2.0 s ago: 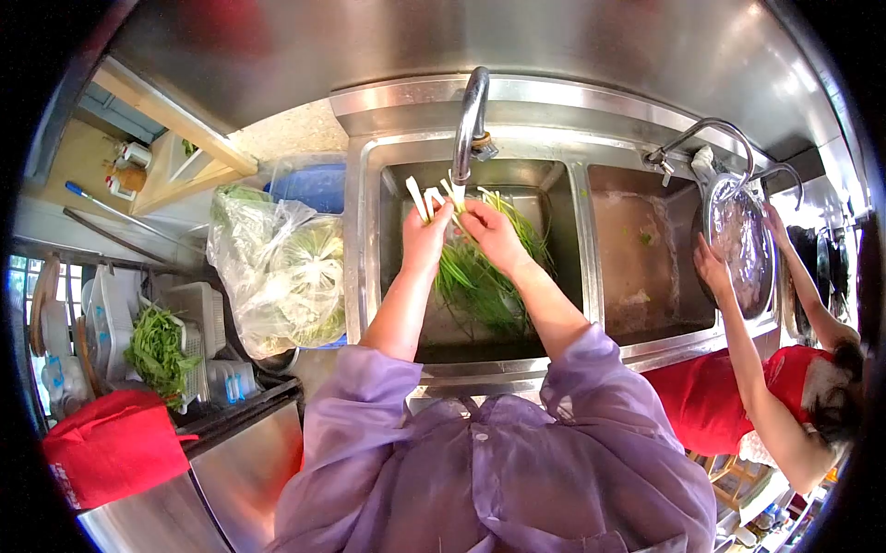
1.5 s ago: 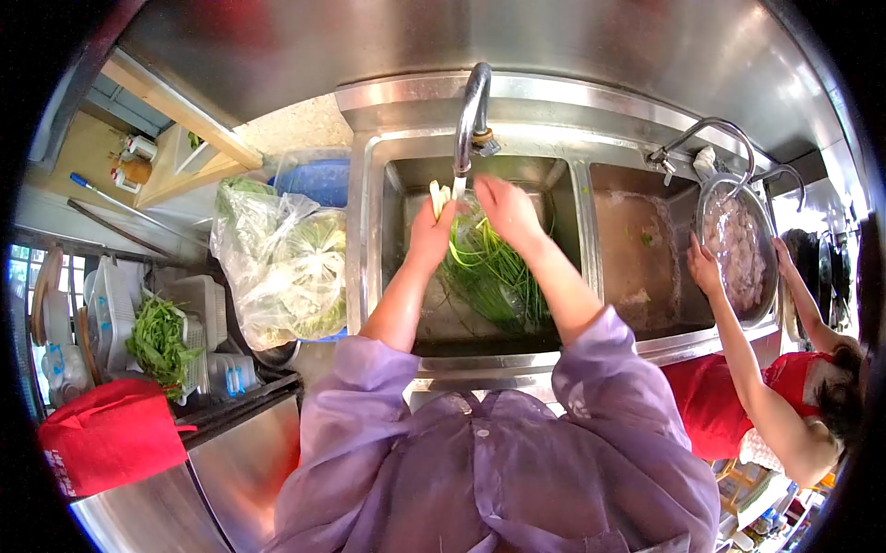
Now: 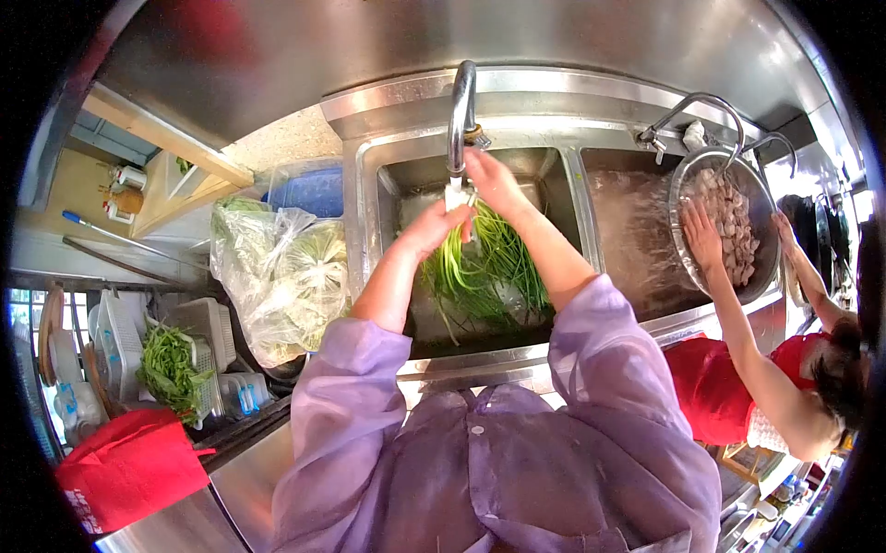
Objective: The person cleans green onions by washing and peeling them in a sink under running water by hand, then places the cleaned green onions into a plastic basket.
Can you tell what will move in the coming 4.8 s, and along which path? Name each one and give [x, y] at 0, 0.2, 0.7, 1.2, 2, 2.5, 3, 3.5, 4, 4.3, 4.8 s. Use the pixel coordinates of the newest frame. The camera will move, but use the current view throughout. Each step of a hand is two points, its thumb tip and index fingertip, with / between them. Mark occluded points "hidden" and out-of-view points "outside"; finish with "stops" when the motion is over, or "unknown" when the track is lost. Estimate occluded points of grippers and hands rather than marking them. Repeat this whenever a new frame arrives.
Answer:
bunch of green onions: [453, 243] [465, 236] [445, 203] [350, 160] [331, 278] [338, 273] [418, 241] [411, 223] [439, 231] [438, 237] [459, 238]
few green onion stalks: hidden hidden hidden [451, 268] [455, 277] [451, 287] [456, 226] [471, 211] [456, 232] hidden hidden
left hand: [473, 212]/[477, 216] [487, 193]/[490, 194] [447, 159]/[455, 169] [328, 115]/[346, 126] [320, 257]/[334, 263] [339, 255]/[352, 262] [435, 207]/[432, 200] [422, 176]/[429, 176] [436, 198]/[444, 195] [450, 210]/[454, 205] [471, 191]/[472, 181]
right hand: [471, 155]/[468, 156] [461, 150]/[459, 163] [427, 201]/[428, 184] [475, 249]/[481, 252] [451, 269]/[460, 267] [434, 269]/[439, 267] [453, 193]/[444, 189] [460, 166]/[460, 173] [434, 186]/[440, 196] [431, 166]/[427, 164] [431, 171]/[445, 164]

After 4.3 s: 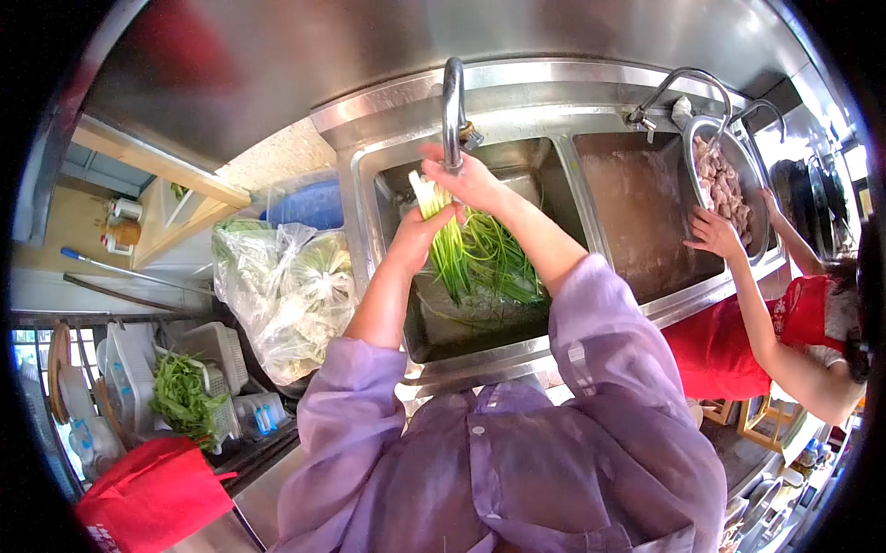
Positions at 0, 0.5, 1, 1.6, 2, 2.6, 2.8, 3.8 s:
bunch of green onions: [443, 235] [463, 235] [459, 229] [391, 189] [474, 202] [531, 257] [516, 255] [445, 222]
few green onion stalks: hidden hidden hidden hidden [541, 227] [561, 214] [538, 206] [477, 220]
left hand: [452, 208]/[455, 202] [470, 187]/[469, 178] [478, 175]/[481, 178] [394, 148]/[396, 161] [472, 154]/[473, 160] [542, 242]/[537, 245] [529, 244]/[524, 245] [447, 171]/[446, 170]
right hand: [429, 165]/[425, 164] [430, 170]/[442, 162] [466, 144]/[464, 139] [438, 273]/[442, 268] [532, 203]/[525, 204] [557, 180]/[546, 176] [530, 181]/[519, 178] [458, 181]/[449, 191]

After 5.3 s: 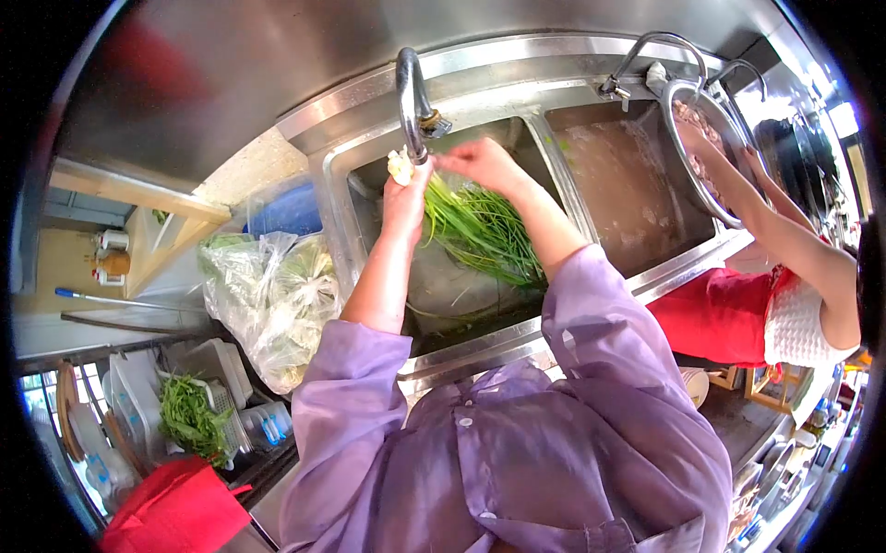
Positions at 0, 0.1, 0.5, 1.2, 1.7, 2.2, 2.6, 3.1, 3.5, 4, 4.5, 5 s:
bunch of green onions: [435, 205] [443, 216] [441, 208] [319, 212] [390, 229] [327, 211] [336, 237] [386, 235] [407, 217] [367, 201] [393, 216] [403, 229]
few green onion stalks: hidden hidden hidden hidden hidden hidden [478, 288] [451, 220] [436, 213] [396, 188] hidden hidden
single green onion: hidden hidden hidden hidden hidden hidden hidden hidden hidden [468, 211] [444, 216] [420, 217]
left hand: [428, 162]/[430, 156] [438, 171]/[437, 161] [443, 152]/[440, 146] [305, 180]/[315, 187] [405, 187]/[401, 184] [323, 180]/[323, 174] [333, 203]/[329, 196] [384, 193]/[381, 191] [406, 173]/[407, 171] [364, 153]/[363, 152] [398, 171]/[396, 164] [413, 197]/[410, 192]
right hand: [443, 162]/[451, 163] [420, 168]/[426, 159] [435, 144]/[448, 122] [434, 277]/[440, 275] [406, 207]/[408, 205] [433, 283]/[438, 281] [454, 286]/[464, 284] [426, 176]/[422, 195] [419, 180]/[414, 189] [452, 211]/[453, 206] [420, 191]/[420, 206] [410, 177]/[399, 183]

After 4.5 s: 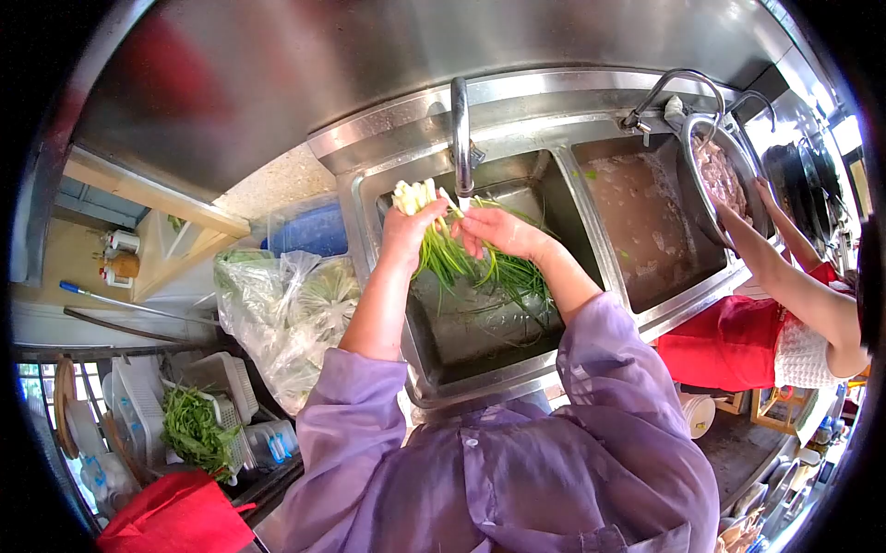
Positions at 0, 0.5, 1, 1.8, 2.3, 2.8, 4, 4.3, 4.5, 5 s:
bunch of green onions: [435, 246] [442, 260] [426, 276] [396, 235] [444, 268] [424, 278] [484, 220] [473, 227] [484, 256] [461, 232]
single green onion: [485, 249] [460, 248] [447, 258] [426, 211] [465, 254] [449, 266] hidden hidden hidden hidden
left hand: [443, 201]/[439, 193] [454, 228]/[450, 222] [442, 235]/[438, 235] [396, 187]/[392, 183] [458, 236]/[462, 227] [443, 246]/[447, 244] [477, 177]/[477, 180] [470, 182]/[463, 179] [469, 223]/[472, 216] [447, 190]/[445, 186]
right hand: [463, 223]/[461, 238] [451, 208]/[440, 213] [463, 191]/[468, 209] [501, 269]/[503, 267] [466, 196]/[456, 186] [511, 220]/[514, 219] [489, 248]/[487, 192] [451, 233]/[451, 211] [466, 263]/[456, 258] [451, 251]/[449, 228]

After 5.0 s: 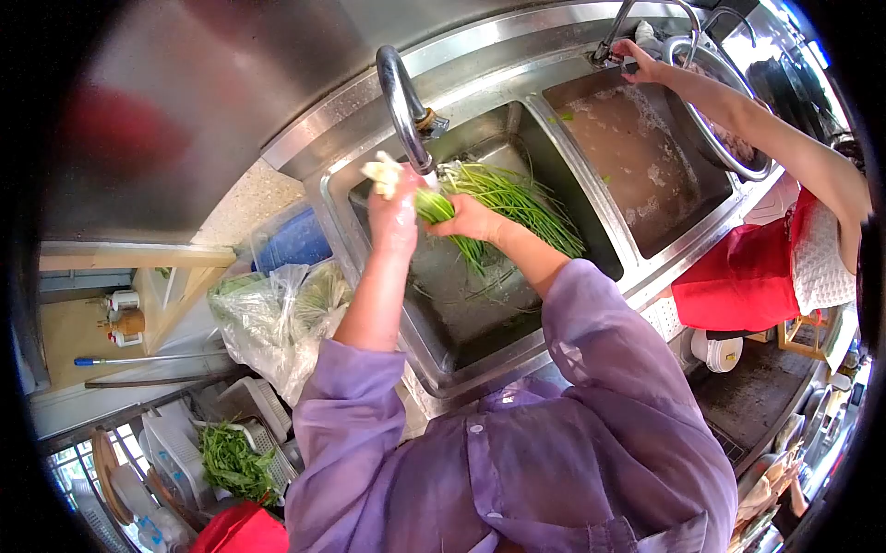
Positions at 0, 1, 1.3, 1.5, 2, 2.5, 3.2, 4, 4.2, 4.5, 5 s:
bunch of green onions: [436, 210] [397, 194] [435, 212] [408, 230] [379, 267] [375, 263] [371, 276] [392, 277] [401, 281] [396, 289] [381, 288]
left hand: [408, 170]/[406, 166] [299, 144]/[307, 147] [329, 168]/[336, 170] [294, 201]/[304, 204] [259, 251]/[272, 250] [251, 263]/[263, 261] [232, 274]/[242, 270] [282, 276]/[295, 283] [313, 272]/[323, 278] [299, 272]/[309, 281] [272, 276]/[284, 283]
right hand: [432, 233]/[425, 208] [519, 209]/[507, 215] [547, 214]/[537, 227] [525, 224]/[517, 235] [496, 260]/[504, 250] [526, 206]/[521, 205] [519, 240]/[502, 252] [498, 231]/[495, 234] [506, 225]/[507, 225] [534, 205]/[532, 202] [513, 262]/[501, 263]

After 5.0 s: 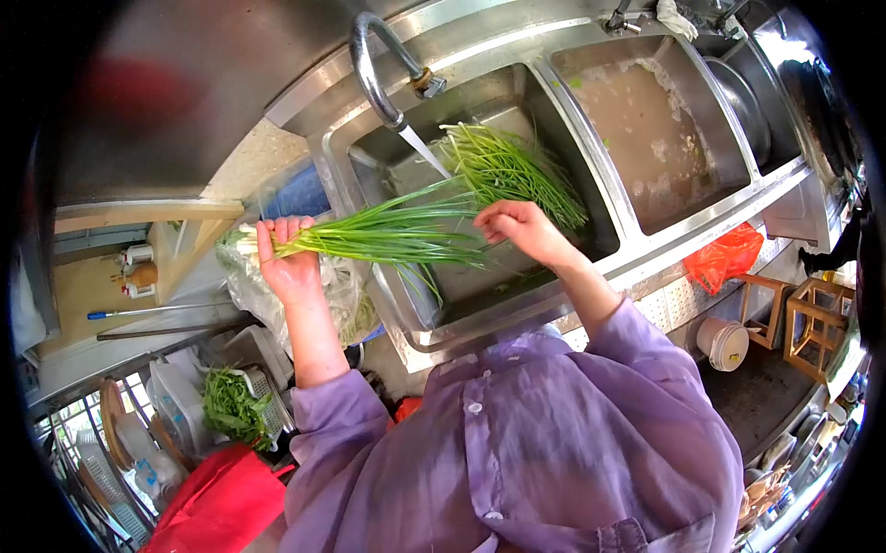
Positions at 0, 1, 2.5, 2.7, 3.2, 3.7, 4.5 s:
bunch of green onions: [357, 239] [353, 253] [364, 260] [364, 260] [363, 263] stops
left hand: [258, 225]/[267, 232] [251, 232]/[262, 242] [249, 239]/[259, 249] stops
right hand: [491, 222]/[480, 222] [462, 245]/[458, 235] [503, 214]/[490, 208] [518, 199]/[501, 195] [476, 255]/[468, 247] [466, 275]/[461, 272] [466, 284]/[461, 283]

